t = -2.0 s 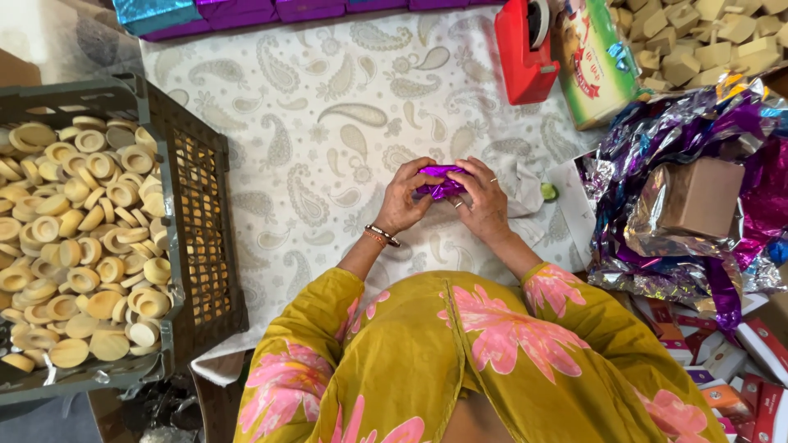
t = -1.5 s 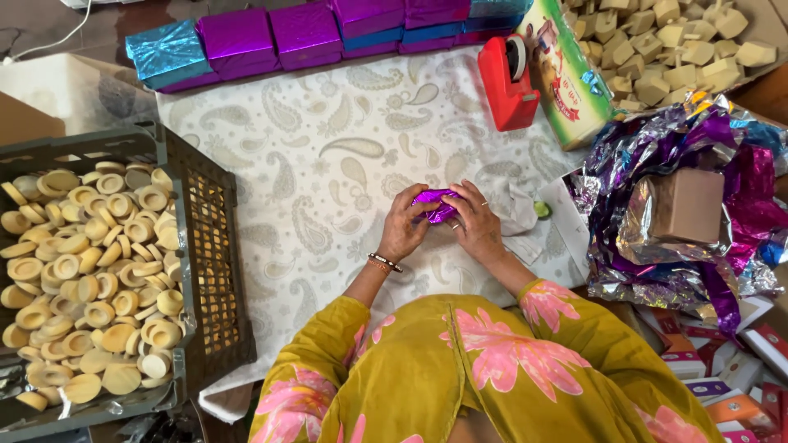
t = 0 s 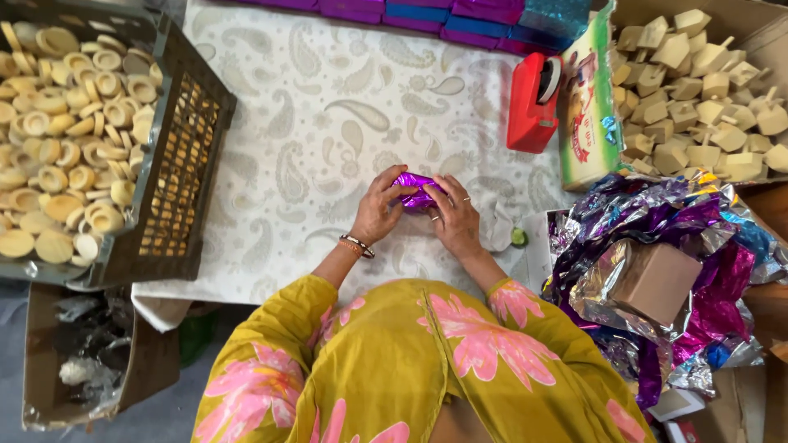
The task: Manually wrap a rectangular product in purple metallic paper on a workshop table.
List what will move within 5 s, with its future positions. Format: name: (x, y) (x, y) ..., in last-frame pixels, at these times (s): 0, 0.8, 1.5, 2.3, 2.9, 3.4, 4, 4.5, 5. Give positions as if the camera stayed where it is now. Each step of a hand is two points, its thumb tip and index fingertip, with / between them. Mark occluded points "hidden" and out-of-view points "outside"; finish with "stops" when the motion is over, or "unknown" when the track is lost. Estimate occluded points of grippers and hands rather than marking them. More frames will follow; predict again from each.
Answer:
left hand: (397, 206)/(413, 188) (400, 210)/(414, 191) (405, 209)/(415, 190) (405, 206)/(411, 202) (405, 205)/(408, 198) (413, 211)/(411, 191) (411, 204)/(412, 196) stops
right hand: (431, 212)/(426, 187) (431, 211)/(429, 192) (432, 210)/(434, 188) (431, 212)/(431, 205) (431, 205)/(436, 190) (436, 202)/(440, 195) (438, 205)/(441, 200) stops

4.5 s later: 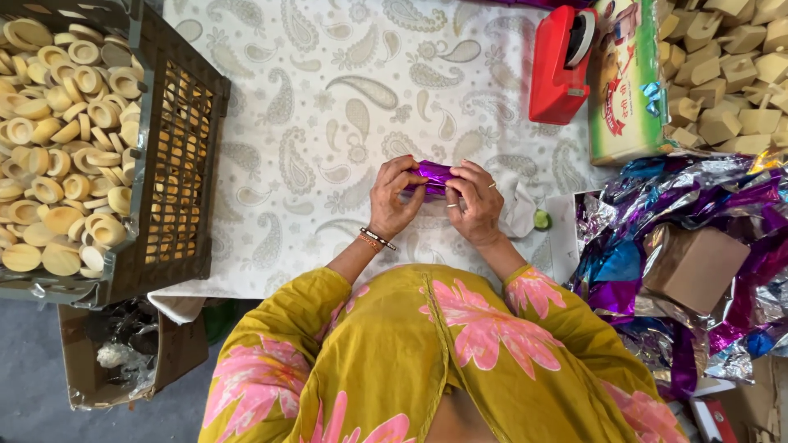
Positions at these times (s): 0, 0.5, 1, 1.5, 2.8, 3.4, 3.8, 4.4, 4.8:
right hand: (450, 187)/(451, 182) (442, 196)/(449, 185) (445, 190)/(450, 180) (447, 192)/(451, 182) (452, 195)/(447, 183) (471, 187)/(474, 171) (464, 182)/(461, 170) (584, 108)/(585, 103) (584, 83)/(585, 85)

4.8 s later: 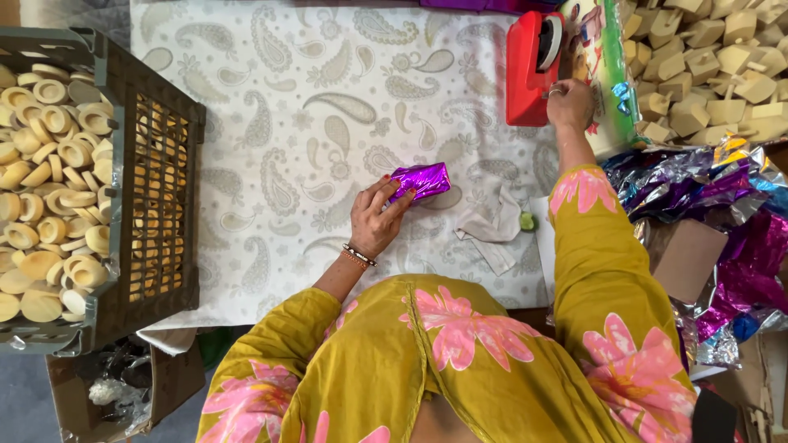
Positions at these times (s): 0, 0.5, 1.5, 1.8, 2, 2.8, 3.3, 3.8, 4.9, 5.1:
right hand: (555, 83)/(557, 85) (549, 84)/(549, 84) (548, 101)/(556, 97) (546, 109)/(555, 104) (561, 100)/(557, 106) (549, 102)/(549, 107) (548, 104)/(548, 109) (506, 130)/(504, 134) (424, 198)/(433, 201) (426, 199)/(436, 206)

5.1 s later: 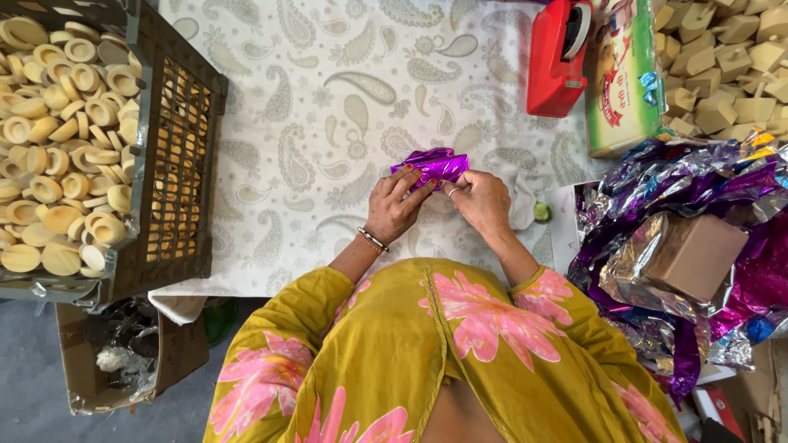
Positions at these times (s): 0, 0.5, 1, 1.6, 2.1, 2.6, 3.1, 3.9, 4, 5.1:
box in purple metallic paper: (433, 169) (435, 165) (435, 168) (419, 146) (444, 145) (456, 148) (443, 175) stops
left hand: (421, 194)/(432, 182) (423, 187)/(428, 172) (426, 187)/(420, 158) (409, 164)/(387, 142) (402, 161)/(403, 157) (406, 185)/(393, 164) (430, 205)/(413, 154) (430, 193)/(408, 154) (435, 195)/(426, 155) (440, 207)/(436, 203)
right hand: (445, 188)/(455, 196) (456, 197)/(464, 207) (461, 209)/(466, 216) (462, 214)/(463, 217) (454, 187)/(438, 188) (471, 182)/(478, 166) (460, 198)/(465, 172) (457, 202)/(470, 165) (456, 204)/(469, 167) (457, 204)/(471, 174)

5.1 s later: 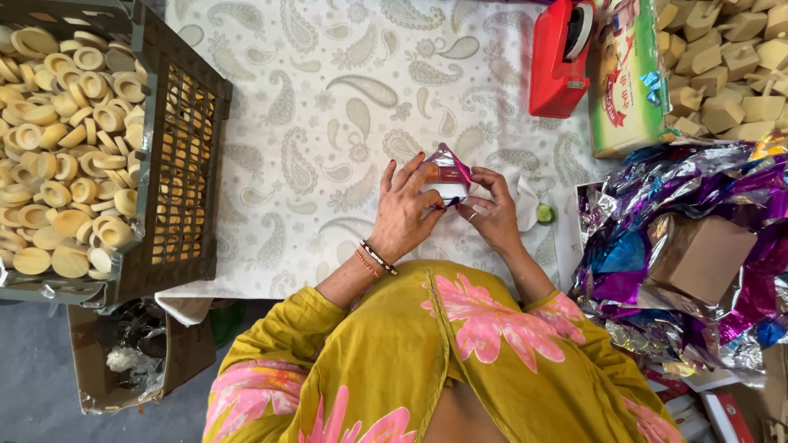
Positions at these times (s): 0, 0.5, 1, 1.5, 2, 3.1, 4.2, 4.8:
left hand: (442, 211)/(438, 207) (440, 191)/(444, 163) (442, 190)/(435, 154) (429, 187)/(406, 151) (402, 188)/(404, 165) (394, 183)/(400, 167) (417, 187)/(408, 167) (413, 191)/(407, 169)
right hand: (459, 208)/(473, 178) (458, 213)/(467, 181) (459, 213)/(467, 179) (453, 213)/(459, 181) (453, 211)/(462, 178) (454, 209)/(465, 172) (455, 213)/(464, 176) (474, 185)/(471, 172)

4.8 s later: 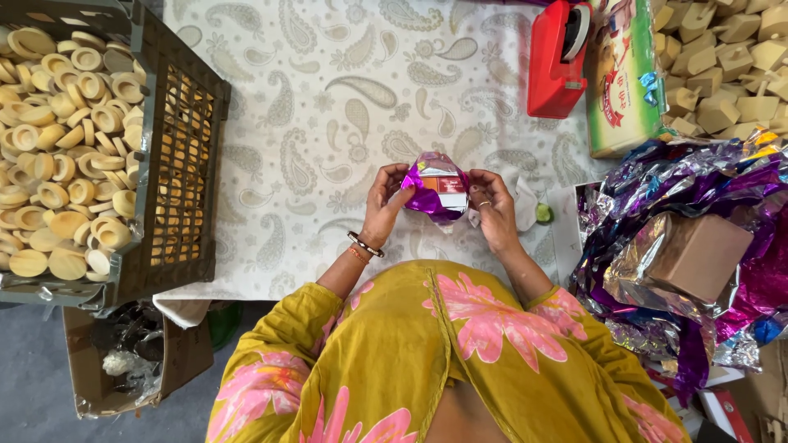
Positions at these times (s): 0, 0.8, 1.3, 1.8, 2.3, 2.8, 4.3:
left hand: (413, 193)/(408, 171) (424, 204)/(397, 149) (434, 208)/(425, 197) (434, 211)/(395, 151) (433, 195)/(408, 157) (434, 197)/(421, 183) (492, 211)/(479, 191)
right hand: (474, 186)/(471, 173) (449, 217)/(472, 167) (446, 204)/(466, 166) (443, 198)/(461, 171) (458, 203)/(474, 181) (451, 206)/(450, 196) (456, 210)/(470, 178)

